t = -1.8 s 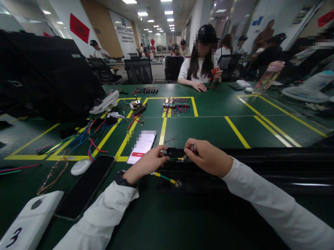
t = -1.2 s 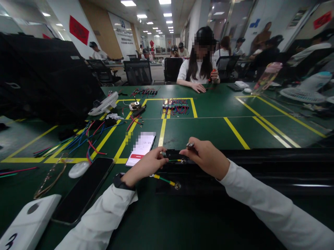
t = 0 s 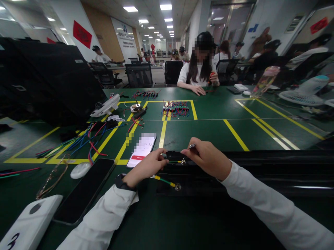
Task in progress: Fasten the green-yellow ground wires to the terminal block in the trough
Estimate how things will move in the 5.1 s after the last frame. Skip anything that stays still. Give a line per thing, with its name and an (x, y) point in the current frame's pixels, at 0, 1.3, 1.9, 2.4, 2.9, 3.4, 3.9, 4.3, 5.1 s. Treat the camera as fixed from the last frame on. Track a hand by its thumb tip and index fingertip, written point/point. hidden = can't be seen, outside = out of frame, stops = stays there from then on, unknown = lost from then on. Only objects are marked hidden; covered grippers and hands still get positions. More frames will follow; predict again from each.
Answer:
right hand: (184, 151)/(191, 153) (181, 155)/(188, 156) (189, 149)/(190, 152) (189, 143)/(190, 148) (189, 149)/(190, 149) (187, 150)/(192, 151) (186, 155)/(189, 154) (186, 157)/(187, 157) (184, 158)/(187, 155)

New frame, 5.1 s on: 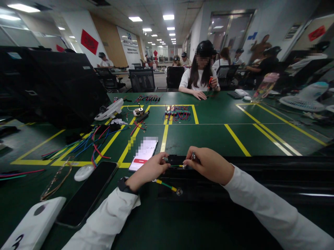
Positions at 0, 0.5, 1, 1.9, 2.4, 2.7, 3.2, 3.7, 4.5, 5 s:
silver wrench: (192, 158) (194, 157) (194, 157) (198, 154) (196, 156) (199, 153) (205, 159) (200, 178) (192, 188) (192, 190)
left hand: (170, 165)/(171, 158) (170, 165)/(171, 158) (170, 165)/(171, 158) (171, 164)/(172, 160) (171, 164)/(172, 160) (171, 164)/(171, 159) (171, 164)/(171, 158) (165, 169)/(160, 176) (157, 179)/(156, 193) (157, 181)/(157, 193)
right hand: (185, 162)/(189, 160) (187, 159)/(190, 159) (189, 158)/(191, 158) (192, 156)/(195, 156) (191, 158)/(193, 157) (193, 155)/(195, 155) (197, 161)/(201, 159) (193, 180)/(195, 178) (186, 194)/(186, 193) (187, 193)/(187, 191)

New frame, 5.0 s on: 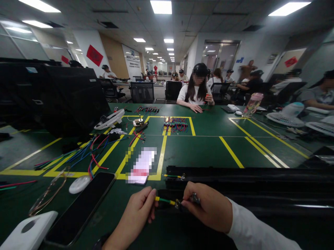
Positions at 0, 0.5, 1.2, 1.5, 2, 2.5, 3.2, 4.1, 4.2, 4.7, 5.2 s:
silver wrench: (191, 199) (191, 199) (191, 192) (190, 196) (190, 196) (190, 195) (191, 198) (209, 170) (209, 169) (208, 169) (207, 171)
green-yellow ground wire: (173, 176) (173, 176) (173, 176) (173, 176) (173, 176) (173, 176) (173, 176) (183, 176) stops
left hand: (157, 191)/(157, 205) (158, 191)/(158, 205) (158, 192)/(158, 205) (158, 192)/(158, 205) (158, 192)/(158, 206) (158, 192)/(158, 205) (158, 192)/(158, 205) (182, 170)/(191, 173) (182, 172)/(190, 174) (183, 172)/(187, 175) (180, 170)/(185, 175)
right hand: (187, 203)/(186, 201) (189, 203)/(188, 202) (188, 196)/(190, 193) (185, 201)/(187, 196) (185, 200)/(187, 196) (184, 200)/(187, 196) (187, 202)/(186, 200) (206, 166)/(209, 169) (206, 165)/(209, 168) (204, 165)/(208, 168) (204, 166)/(207, 169)

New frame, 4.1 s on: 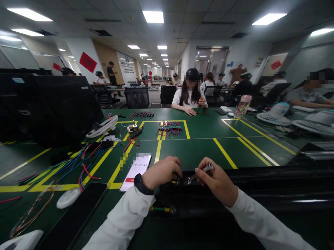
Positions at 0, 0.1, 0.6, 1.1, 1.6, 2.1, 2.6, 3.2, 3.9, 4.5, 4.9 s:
left hand: (176, 175)/(184, 178) (175, 177)/(184, 179) (176, 177)/(180, 180) (174, 175)/(179, 180) (175, 174)/(178, 180) (178, 178)/(180, 180) (179, 180)/(180, 181) (174, 178)/(180, 179) (174, 186)/(178, 186) (174, 185)/(179, 185) (178, 180)/(180, 181)

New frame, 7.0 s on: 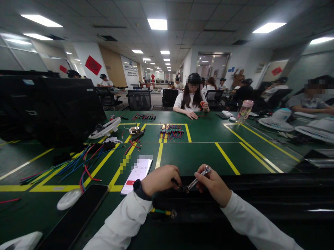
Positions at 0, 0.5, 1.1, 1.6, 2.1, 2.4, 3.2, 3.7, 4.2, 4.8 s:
left hand: (178, 189)/(184, 187) (180, 190)/(183, 187) (180, 192)/(183, 188) stops
right hand: (195, 173)/(199, 176) (195, 172)/(200, 175) (195, 174)/(198, 178) (193, 175)/(195, 180) (193, 176)/(196, 181) (192, 176)/(195, 182) (193, 175)/(196, 181) (195, 175)/(197, 178) (195, 175)/(198, 178) (192, 176)/(195, 180)

